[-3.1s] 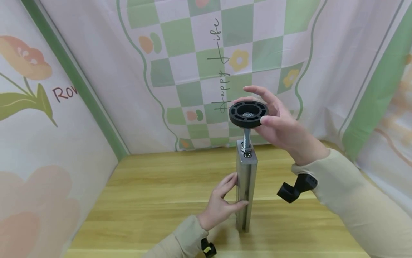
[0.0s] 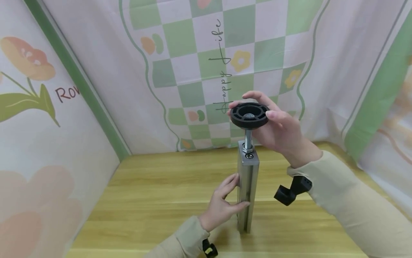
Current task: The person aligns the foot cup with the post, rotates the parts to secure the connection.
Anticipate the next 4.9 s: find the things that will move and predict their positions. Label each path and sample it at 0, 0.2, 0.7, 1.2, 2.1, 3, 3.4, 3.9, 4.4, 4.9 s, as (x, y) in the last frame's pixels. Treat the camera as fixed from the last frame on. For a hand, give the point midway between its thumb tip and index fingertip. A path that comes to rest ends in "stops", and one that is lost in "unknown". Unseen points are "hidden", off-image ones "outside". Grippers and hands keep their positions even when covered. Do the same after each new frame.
right hand: (261, 106) (261, 105) (254, 109) (255, 109) (259, 99) (262, 107) (259, 107) (253, 110) (251, 111) (261, 94)

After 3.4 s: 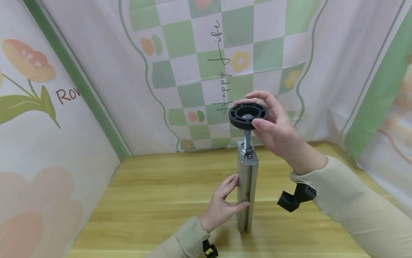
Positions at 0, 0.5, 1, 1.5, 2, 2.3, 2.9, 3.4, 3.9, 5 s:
right hand: (258, 108) (252, 111) (249, 112) (260, 95) (259, 99) (261, 104) (262, 106) (255, 111) (250, 111) (258, 99)

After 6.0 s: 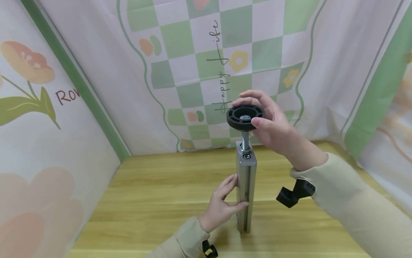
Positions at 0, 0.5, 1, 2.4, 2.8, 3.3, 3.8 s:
right hand: (252, 107) (245, 111) (245, 110) (255, 104) (255, 103) (250, 107) (249, 109)

